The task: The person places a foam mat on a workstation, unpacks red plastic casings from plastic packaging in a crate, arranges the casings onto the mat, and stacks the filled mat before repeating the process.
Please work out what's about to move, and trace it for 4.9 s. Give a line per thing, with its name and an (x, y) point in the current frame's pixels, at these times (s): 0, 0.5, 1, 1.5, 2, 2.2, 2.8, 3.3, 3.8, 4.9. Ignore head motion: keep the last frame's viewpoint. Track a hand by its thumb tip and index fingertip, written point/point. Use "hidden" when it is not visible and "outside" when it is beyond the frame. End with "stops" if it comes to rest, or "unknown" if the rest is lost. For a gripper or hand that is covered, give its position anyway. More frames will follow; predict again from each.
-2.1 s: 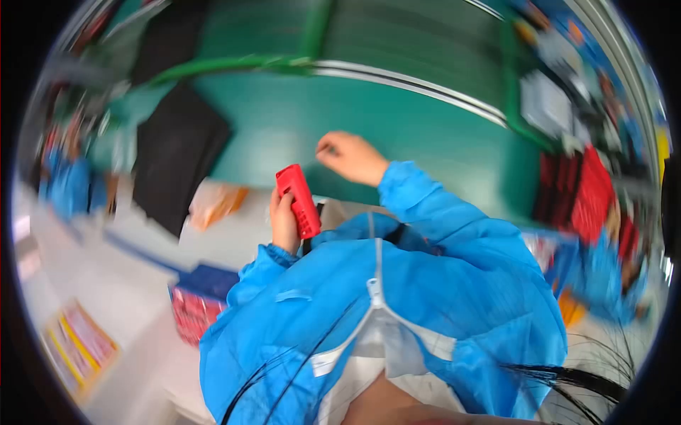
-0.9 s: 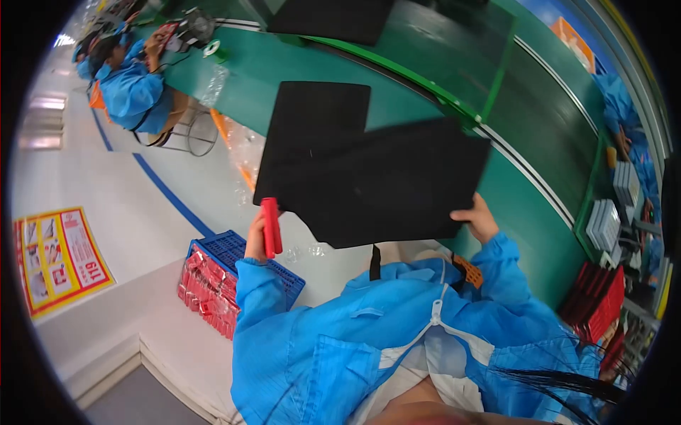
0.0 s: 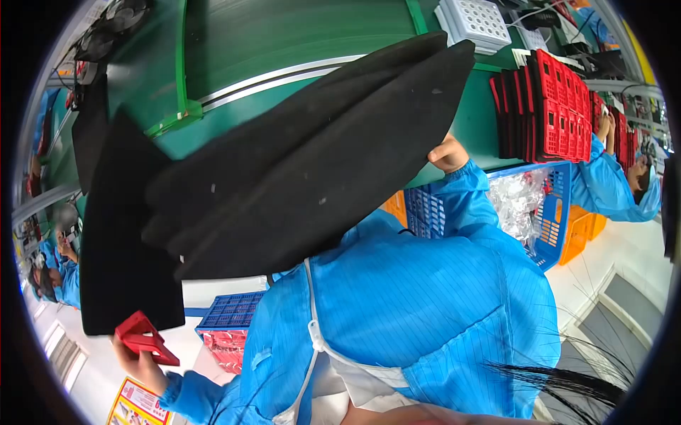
stack of black foam mats: (314, 170) (355, 141) (322, 132) (342, 156) (344, 136) (339, 143) stops
single black foam mat: (122, 234) (259, 165) hidden hidden hidden hidden hidden hidden hidden hidden
red plastic casing: (147, 338) (237, 165) (206, 197) (227, 236) (245, 186) (260, 175) (281, 118) (280, 109) (271, 121) (289, 106)
red plastic casing: hidden hidden hidden hidden hidden hidden (352, 122) (350, 116) (310, 110) (322, 91)
left hand: (139, 336)/(119, 322) (231, 161)/(236, 150) (205, 182)/(214, 168) (226, 221)/(239, 209) (241, 173)/(244, 166) (253, 165)/(253, 155) (284, 126)/(268, 98) (299, 144)/(295, 103) (281, 132)/(264, 106) (484, 218)/(491, 212)
right hand: (432, 163)/(409, 132) (432, 151)/(429, 137) (423, 145)/(415, 132) (455, 167)/(457, 135) (425, 144)/(433, 118) (410, 129)/(423, 110) (358, 103)/(348, 84) (346, 152)/(344, 141) (312, 146)/(305, 127) (488, 216)/(492, 218)

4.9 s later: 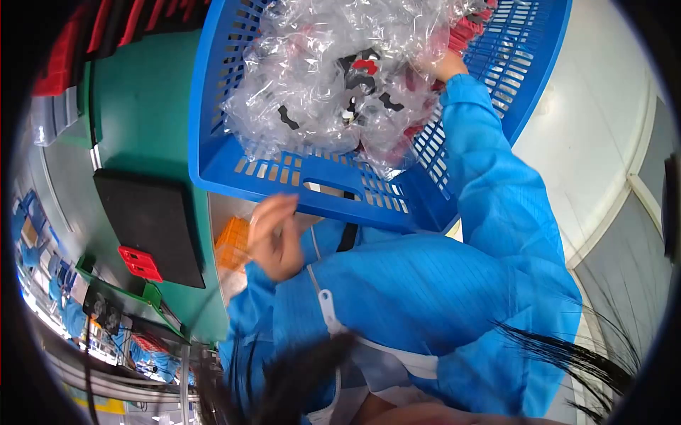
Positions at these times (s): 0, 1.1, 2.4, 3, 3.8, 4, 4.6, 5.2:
red plastic casing: (147, 270) (147, 270) (147, 270) (147, 270) (147, 270) (161, 279) (152, 279) (152, 279)
red plastic casing: hidden (413, 164) (327, 154) (300, 242) (173, 239) (164, 242) (140, 253) (140, 253)
red plastic casing: hidden hidden hidden hidden (146, 221) (155, 230) (135, 236) (135, 236)
left hand: (295, 217)/(292, 207) (390, 197)/(384, 197) (335, 197)/(336, 168) (305, 289)/(287, 263) (198, 289)/(170, 287) (191, 265)/(168, 261) (243, 219)/(228, 203) (280, 184)/(275, 167)
right hand: (418, 63)/(433, 53) (398, 95)/(369, 99) (425, 104)/(426, 88) (325, 247)/(284, 261) (195, 240)/(157, 240) (186, 245)/(167, 246) (420, 71)/(430, 56) (455, 3)/(457, 1)

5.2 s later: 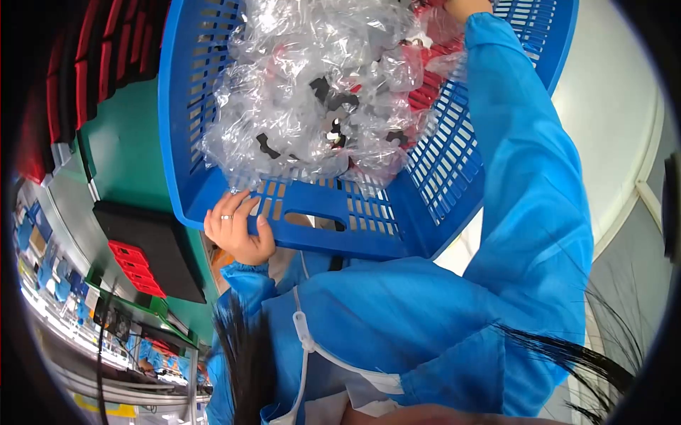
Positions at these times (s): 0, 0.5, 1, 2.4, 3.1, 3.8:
red plastic casing: (150, 289) (150, 289) (150, 289) (150, 289) (150, 289) (171, 292)
red plastic casing: hidden (352, 194) (352, 206) (380, 182) (149, 241) (135, 239)
red plastic casing: hidden hidden hidden hidden (140, 223) (183, 296)
left hand: (262, 215)/(257, 199) (335, 208)/(322, 161) (346, 236)/(353, 206) (353, 205)/(358, 187) (163, 271)/(140, 259) (196, 292)/(176, 296)
right hand: (451, 1)/outside (342, 184)/(347, 142) (418, 53)/(421, 48) (390, 187)/(363, 159) (141, 223)/(138, 216) (177, 288)/(177, 281)

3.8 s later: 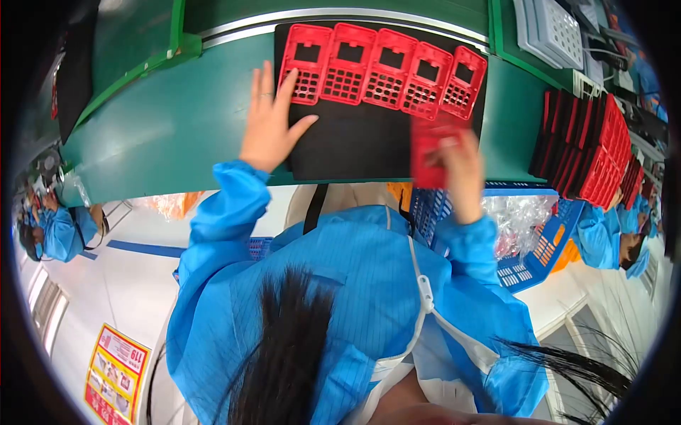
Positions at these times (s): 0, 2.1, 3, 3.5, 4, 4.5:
red plastic casing: (304, 64) (350, 52) stops
red plastic casing: (436, 152) (348, 130) stops
left hand: (308, 118)/(291, 73) (498, 188)/(509, 180) (493, 194)/(502, 190) (495, 193)/(501, 190) (496, 197)/(504, 194) (504, 193)/(515, 195)
right hand: (439, 138)/(434, 131) (477, 170)/(480, 164) (474, 167)/(474, 157) (505, 188)/(513, 178) (461, 193)/(463, 192) (439, 173)/(450, 150)

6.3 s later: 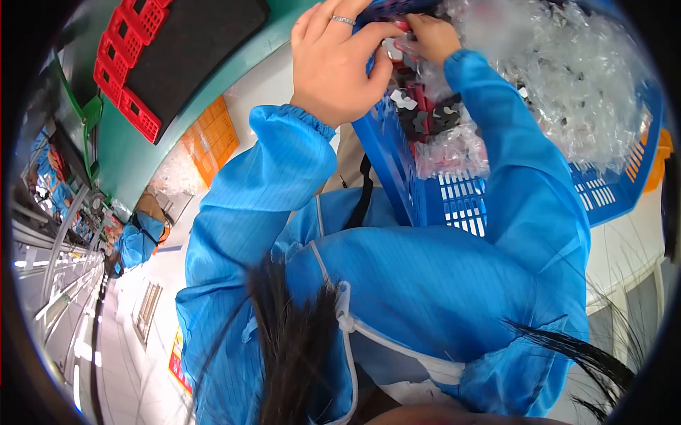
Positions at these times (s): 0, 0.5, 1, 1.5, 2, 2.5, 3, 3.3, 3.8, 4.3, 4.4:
red plastic casing: hidden (533, 128) (489, 143) (516, 101) (551, 147) (499, 175) (473, 205) (441, 242) (471, 182) (552, 139) (561, 108)
clear plastic bag: hidden hidden (493, 160) (510, 128) (538, 152) (559, 221) (511, 183) hidden hidden hidden hidden
left hand: (387, 46)/(406, 29) (536, 180)/(533, 77) (503, 132)/(506, 117) (515, 102)/(527, 100) (577, 66)/(566, 119) (559, 154)/(549, 170) (473, 237)/(480, 188) (434, 285)/(460, 199) (440, 228)/(473, 174) (547, 161)/(549, 157) (563, 132)/(564, 135)
right hand: (407, 37)/(408, 21) (515, 121)/(520, 94) (557, 127)/(549, 116) (590, 163)/(589, 155) (506, 177)/(577, 151) (590, 255)/(579, 237) (542, 179)/(523, 173) (552, 218)/(544, 211) (536, 238)/(522, 230) (591, 235)/(589, 207) (567, 242)/(553, 231)

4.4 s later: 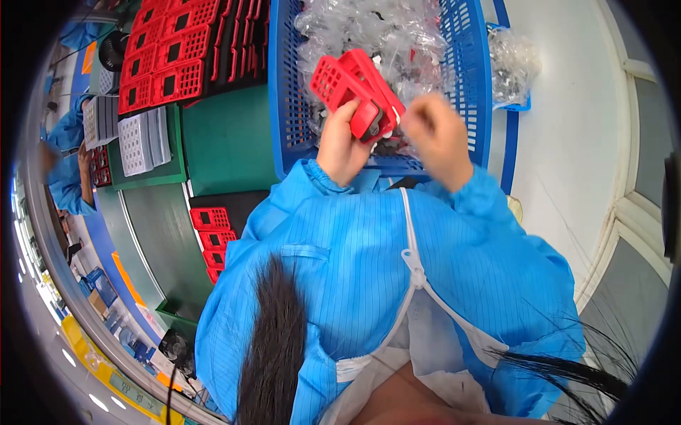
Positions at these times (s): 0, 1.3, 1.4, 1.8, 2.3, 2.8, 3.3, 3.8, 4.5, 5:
red plastic casing: (347, 98) (358, 101) (363, 101) (333, 107) (300, 264) (298, 287) (284, 289) (274, 296) (272, 311) (267, 325)
red plastic casing: hidden hidden hidden hidden hidden (276, 286) (280, 267) (276, 269) (277, 285) (277, 285)
red plastic casing: hidden hidden hidden hidden hidden hidden hidden hidden (283, 273) (269, 274)
red plastic casing: hidden hidden hidden hidden (304, 240) (276, 272) (276, 247) (282, 243) (282, 227) (282, 217)
left hand: (357, 99)/(369, 89) (372, 107)/(356, 82) (376, 107)/(355, 79) (348, 110)/(370, 85) (305, 266)/(294, 253) (300, 294)/(290, 284) (290, 303)/(283, 294) (305, 279)/(298, 279) (305, 295)/(291, 295) (311, 302)/(277, 309)
right hand: (400, 109)/(411, 109) (412, 113)/(402, 132) (413, 110)/(410, 128) (432, 99)/(418, 94) (300, 240)/(288, 235) (284, 285)/(273, 268) (280, 258)/(276, 251) (279, 248)/(276, 245) (281, 241)/(271, 257) (279, 219)/(269, 200)

